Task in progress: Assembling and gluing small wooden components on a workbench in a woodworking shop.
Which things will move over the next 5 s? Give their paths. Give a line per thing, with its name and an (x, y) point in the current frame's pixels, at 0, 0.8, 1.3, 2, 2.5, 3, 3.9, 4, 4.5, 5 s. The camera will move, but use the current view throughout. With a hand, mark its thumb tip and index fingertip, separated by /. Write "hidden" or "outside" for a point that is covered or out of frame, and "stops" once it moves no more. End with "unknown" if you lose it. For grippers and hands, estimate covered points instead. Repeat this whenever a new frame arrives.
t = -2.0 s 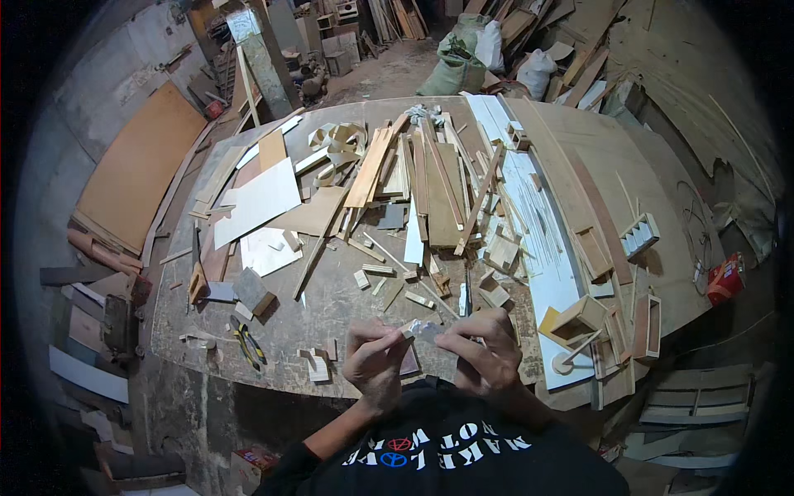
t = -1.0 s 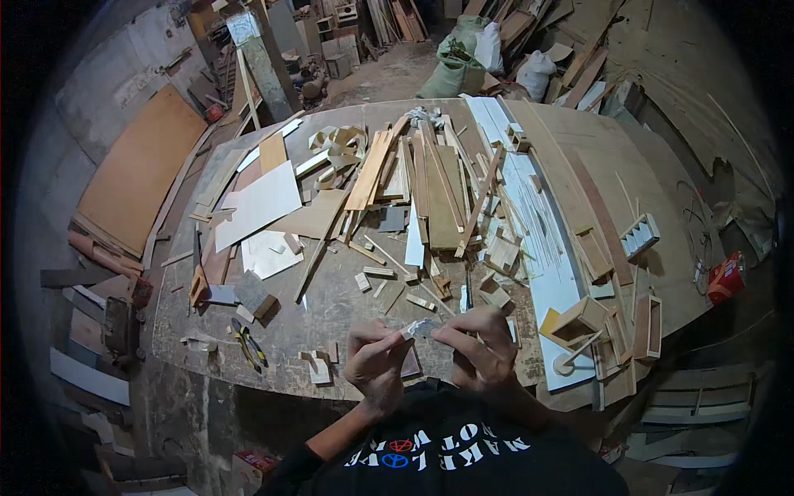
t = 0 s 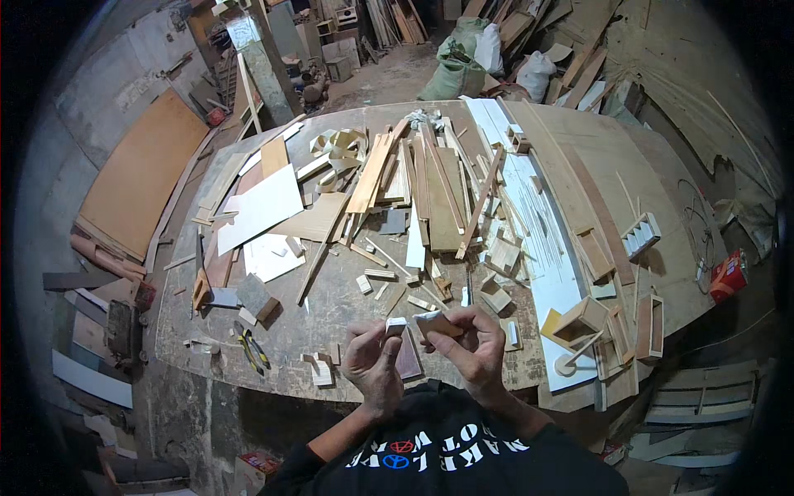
small rectangular wood piece: (396, 327) (393, 324) (394, 314) (395, 341) (359, 366) (311, 397) (336, 378) (331, 380) stops
orange-backed grey sandpaper pad: (437, 325) (421, 331) (471, 307) (507, 351) (490, 360) stops
left hand: (396, 341)/(383, 328) (394, 336)/(382, 318) (385, 328)/(392, 310) (386, 350)/(387, 331) (342, 371)/(350, 360) (301, 398)/(293, 352) (299, 378)/(300, 369) (311, 387)/(311, 375) (323, 388)/(320, 376) (326, 388)/(321, 373)
right hand: (434, 338)/(441, 325) (418, 343)/(429, 335) (477, 318)/(474, 305) (515, 352)/(515, 347) (505, 360)/(509, 353) (316, 377)/(318, 376) (339, 384)/(338, 375) (332, 383)/(333, 374) (323, 379)/(329, 369) (330, 384)/(329, 374)

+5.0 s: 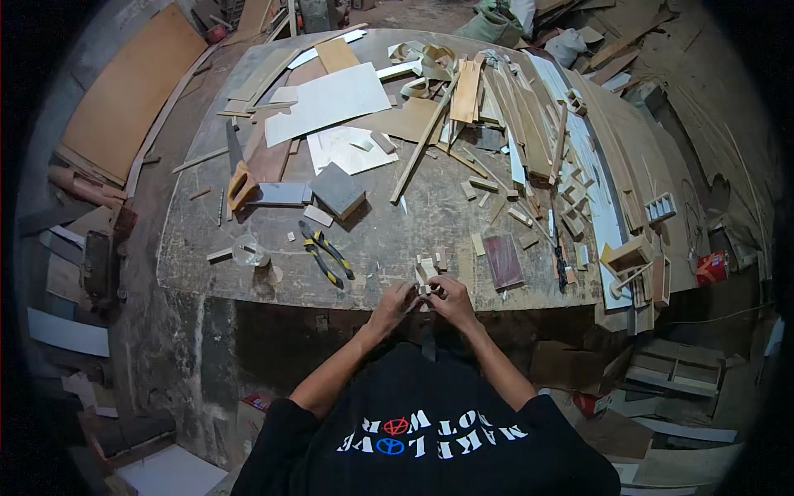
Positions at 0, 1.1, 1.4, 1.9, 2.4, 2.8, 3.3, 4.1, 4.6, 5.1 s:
left hand: (421, 300)/(418, 283) (417, 300)/(415, 293) (418, 299)/(417, 292) (418, 300)/(417, 287) (419, 299)/(418, 286) (418, 298)/(419, 287) (419, 299)/(418, 287) (416, 299)/(417, 287) (409, 299)/(407, 291) (398, 290)/(402, 284)
right hand: (430, 294)/(431, 282) (432, 295)/(430, 283) (431, 295)/(428, 284) (431, 295)/(428, 284) (430, 294)/(427, 285) (430, 296)/(424, 282) (430, 294)/(425, 281) (430, 297)/(428, 284) (431, 302)/(433, 294) (445, 300)/(446, 292)

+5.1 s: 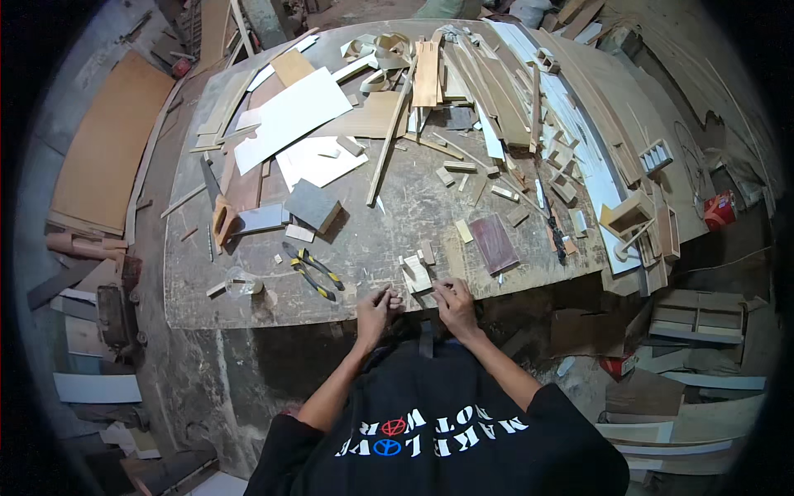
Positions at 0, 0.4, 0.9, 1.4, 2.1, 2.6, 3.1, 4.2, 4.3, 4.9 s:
orange-backed grey sandpaper pad: (568, 246) (568, 246) (568, 246) hidden hidden hidden hidden (586, 217) stops
left hand: (390, 292)/(394, 285) (366, 288)/(365, 281) (395, 268)/(386, 258) (494, 254)/(489, 247) (422, 243)/(418, 231) (532, 247)/(530, 232) (564, 247)/(557, 237) (581, 223)/(581, 229) (582, 224)/(582, 230) (586, 228)/(584, 233)
right hand: (439, 294)/(438, 286) (505, 284)/(505, 277) (566, 259)/(566, 254) (549, 241)/(552, 229) (582, 226)/(575, 226) (587, 226)/(574, 227) (596, 220)/(580, 220) (630, 220)/(616, 217) (632, 220)/(617, 217) (628, 228)/(613, 224)

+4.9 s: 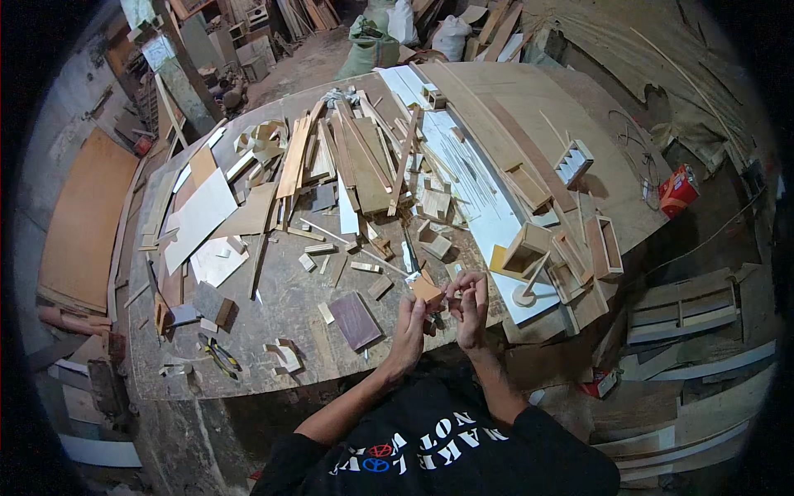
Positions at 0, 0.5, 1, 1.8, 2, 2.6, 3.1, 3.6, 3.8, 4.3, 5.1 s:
orange-backed grey sandpaper pad: (426, 289) (420, 289) (410, 289) (408, 287) (401, 286) (409, 292) (403, 296) (395, 300) (379, 310) (317, 321) (249, 358)
left hand: (418, 300)/(427, 302) (413, 300)/(425, 300) (406, 298)/(417, 303) (403, 297)/(420, 295) (398, 295)/(414, 293) (402, 301)/(417, 302) (400, 308)/(417, 306) (391, 312)/(407, 311) (377, 316)/(390, 320) (320, 341)/(329, 339) (236, 375)/(239, 354)
right hand: (471, 289)/(459, 285) (466, 289)/(458, 283) (456, 288)/(480, 271) (438, 288)/(444, 283) (449, 279)/(450, 278) (441, 281)/(446, 278) (455, 277)/(459, 276) (433, 295)/(441, 282) (433, 280)/(436, 285) (331, 331)/(333, 319) (264, 362)/(265, 350)

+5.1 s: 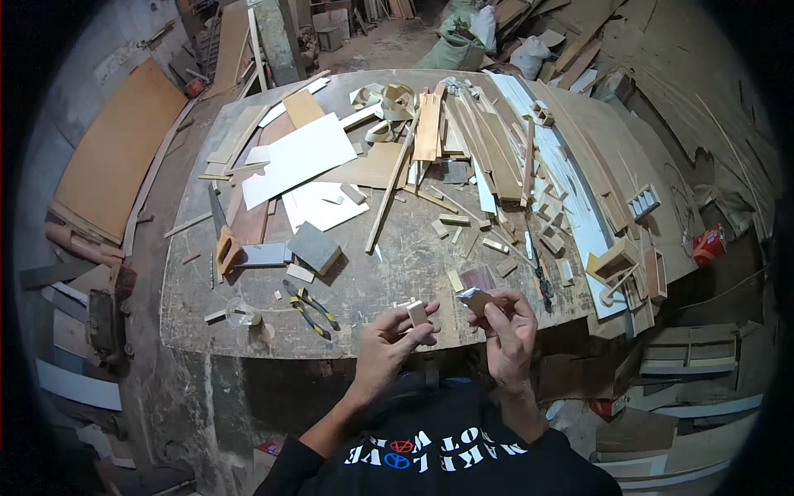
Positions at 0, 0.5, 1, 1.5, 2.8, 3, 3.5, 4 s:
small rectangular wood piece: (418, 315) (413, 309) (408, 293) (404, 291) (388, 303) (399, 304) (394, 314) (405, 303)
orange-backed grey sandpaper pad: (478, 301) (468, 298) (478, 292) (467, 294) (470, 300) (466, 297) (417, 300) (442, 306)
left hand: (426, 326)/(422, 302) (413, 320)/(420, 298) (395, 294)/(409, 286) (396, 302)/(391, 298) (400, 317)/(394, 311) (406, 316)/(401, 312) (406, 323)/(399, 307) (413, 319)/(404, 299)
right hand: (493, 307)/(492, 295) (476, 309)/(480, 294) (484, 305)/(490, 292) (476, 308)/(482, 291) (472, 314)/(483, 296) (467, 308)/(475, 296) (442, 323)/(430, 318) (459, 328)/(451, 315)

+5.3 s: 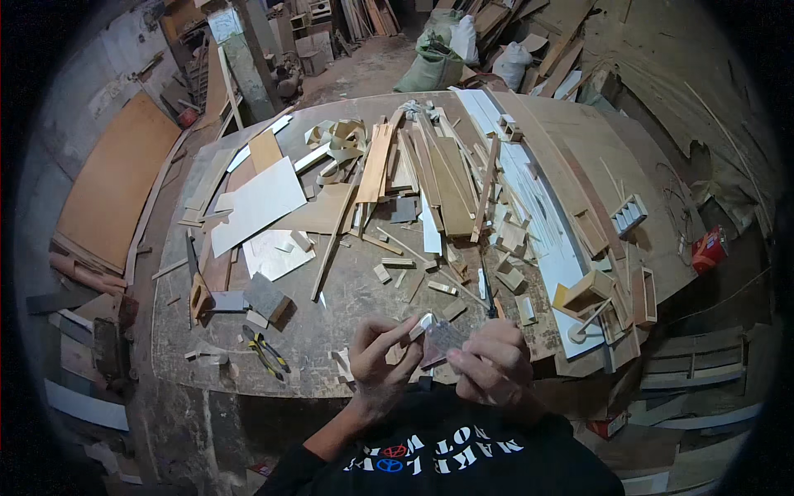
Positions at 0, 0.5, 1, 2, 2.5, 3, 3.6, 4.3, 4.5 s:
small rectangular wood piece: (421, 327) (418, 313) (419, 312) (411, 321) stops
orange-backed grey sandpaper pad: (445, 337) (429, 329) (448, 313) (440, 330) (431, 323) (434, 336) (424, 330) (429, 322) (434, 313)
left hand: (417, 343)/(414, 318) (411, 327)/(409, 305) (413, 322)/(414, 303) (405, 324)/(406, 313) stops
right hand: (452, 360)/(446, 353) (445, 352)/(433, 350) (450, 347)/(441, 342) (446, 364)/(435, 357) (439, 366)/(429, 358) (440, 362)/(430, 352) (436, 364)/(421, 356) (440, 349)/(429, 346) (443, 344)/(437, 334)

